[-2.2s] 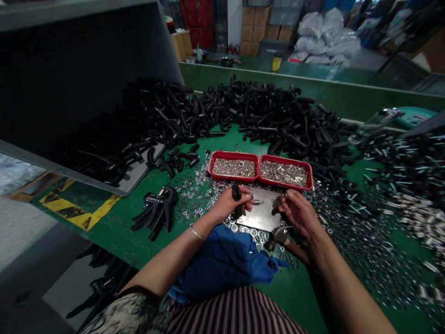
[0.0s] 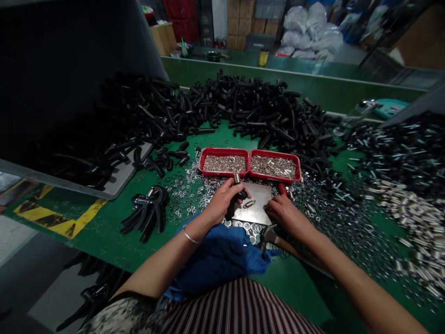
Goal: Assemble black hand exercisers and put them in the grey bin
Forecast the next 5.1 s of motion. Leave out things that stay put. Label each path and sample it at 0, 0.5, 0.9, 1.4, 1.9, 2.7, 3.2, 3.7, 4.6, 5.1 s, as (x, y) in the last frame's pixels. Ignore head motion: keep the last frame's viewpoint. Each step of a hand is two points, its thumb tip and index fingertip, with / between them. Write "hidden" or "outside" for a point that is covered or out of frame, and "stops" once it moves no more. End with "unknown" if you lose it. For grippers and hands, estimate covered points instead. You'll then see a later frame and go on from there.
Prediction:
wooden-handled hammer: (296, 252) (296, 252) (296, 252) (296, 252) (296, 252) (296, 252) (296, 252) (296, 252) (296, 252) (335, 250)
black exerciser handle with slot: (237, 198) (248, 201) (251, 202) (243, 197) (254, 209) (254, 201) (252, 198) (250, 198) (246, 198) (246, 198)
left hand: (244, 185)/(244, 187) (253, 189)/(253, 190) (259, 200)/(261, 201) (248, 179)/(248, 184) (259, 186)/(257, 191) (258, 195)/(256, 198) (257, 187)/(257, 186) (254, 180)/(254, 183) (265, 171)/(266, 173) (263, 168)/(264, 168)
right hand: (267, 209)/(267, 211) (259, 199)/(255, 199) (259, 206)/(255, 208) (335, 199)/(332, 196) (272, 200)/(275, 192) (263, 202)/(259, 221) (258, 197)/(255, 206) (260, 192)/(256, 203) (316, 220)/(310, 214) (298, 243)/(295, 238)

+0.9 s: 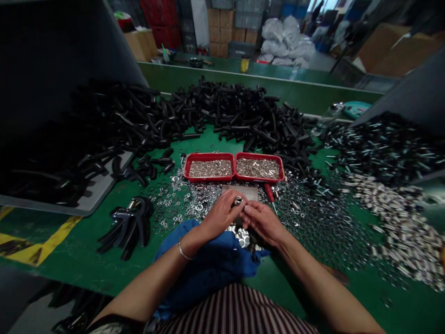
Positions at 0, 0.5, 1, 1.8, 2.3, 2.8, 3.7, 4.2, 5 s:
wooden-handled hammer: (289, 252) (289, 252) (289, 252) (289, 252) (289, 252) (289, 252) (289, 252) (305, 245) (285, 225)
black exerciser handle with slot: (238, 205) (230, 200) (242, 212) (240, 203) (239, 201) (237, 201) stops
left hand: (245, 203)/(247, 203) (233, 182)/(234, 187) (244, 189)/(243, 194) (244, 198)/(243, 200) (242, 190)/(243, 189) (239, 183)/(240, 185) (251, 173)/(253, 175) (250, 170)/(250, 170) (240, 191)/(238, 192)
right hand: (245, 208)/(241, 211) (318, 195)/(315, 193) (257, 202)/(259, 193) (248, 204)/(247, 224) (244, 200)/(242, 209) (245, 195)/(243, 206) (301, 217)/(296, 211) (285, 241)/(283, 237) (277, 217)/(277, 215)

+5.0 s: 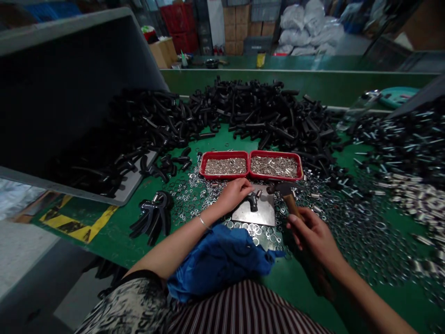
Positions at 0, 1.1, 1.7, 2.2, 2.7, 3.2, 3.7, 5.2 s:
wooden-handled hammer: (300, 225) (299, 221) (291, 207) stops
black exerciser handle with slot: (249, 199) (251, 201) (250, 204) (256, 201) (245, 205) (248, 203) (258, 214) (270, 201)
black hooked exerciser handle: hidden hidden hidden hidden hidden (214, 139) (239, 195) (261, 199)
small silver spring: (259, 194) hidden hidden hidden (260, 203) (262, 198) (270, 195) (266, 188)
left hand: (253, 189)/(251, 190) (262, 209)/(257, 183) (259, 215)/(252, 184) (258, 203)/(254, 177) (268, 143)/(266, 136) (220, 137)/(216, 129) (246, 182)/(246, 183) (261, 185)/(260, 187)
right hand: (292, 216)/(292, 215) (291, 218)/(289, 214) (282, 202)/(280, 194) (265, 203)/(264, 200) (261, 202)/(259, 200) (264, 200)/(263, 197) (268, 194)/(264, 201) (270, 186)/(271, 191)

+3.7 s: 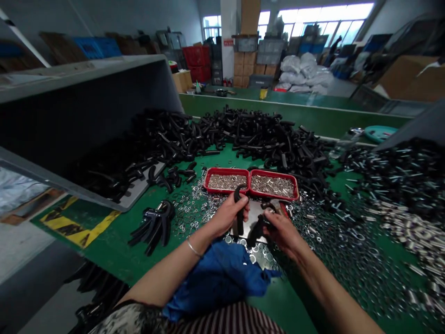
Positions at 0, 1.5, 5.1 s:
black exerciser handle with slot: (256, 229) (267, 217) (252, 265)
black hooked exerciser handle: (239, 209) (259, 215) (259, 280)
small silver spring: (268, 212) (264, 203) hidden
left hand: (246, 198)/(246, 199) (260, 202)/(259, 204) (235, 287)/(231, 262)
right hand: (266, 211)/(262, 217) (268, 203)/(269, 209) (276, 281)/(276, 279)

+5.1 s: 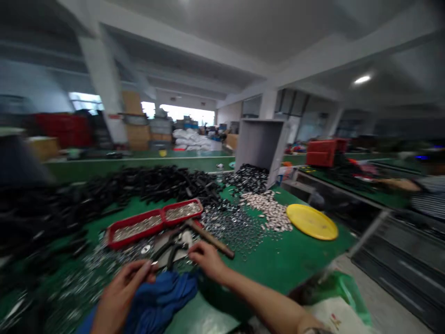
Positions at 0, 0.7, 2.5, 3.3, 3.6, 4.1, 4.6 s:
wooden-handled hammer: (211, 239) hidden (197, 221) (196, 219) (193, 228) (222, 220) (207, 219)
red screwdriver: (199, 225) (199, 225) (199, 225) (199, 225) (199, 225) (199, 225) (195, 214)
black hooked exerciser handle: (173, 254) (175, 237) hidden (175, 237) stops
small silver spring: hidden (175, 230) hidden hidden hidden (165, 237) (167, 235)
left hand: (153, 261)/(151, 263) (162, 235)/(161, 239) unknown
right hand: (189, 254)/(190, 254) (182, 224)/(185, 226) (199, 229)/(201, 227) (196, 226)/(192, 218) (193, 231)/(191, 230) (212, 215)/(213, 214) (192, 218)/(196, 216)

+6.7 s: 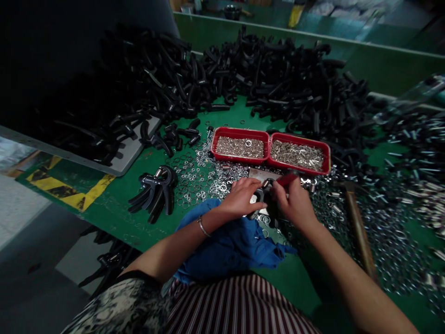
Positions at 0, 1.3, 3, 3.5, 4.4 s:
red screwdriver: (284, 182) (268, 183) (295, 178) (277, 190) hidden
right hand: (275, 185)/(279, 184) (265, 185)/(266, 181) (290, 176)/(290, 178) (272, 189)/(275, 186) (260, 148)/(255, 156)

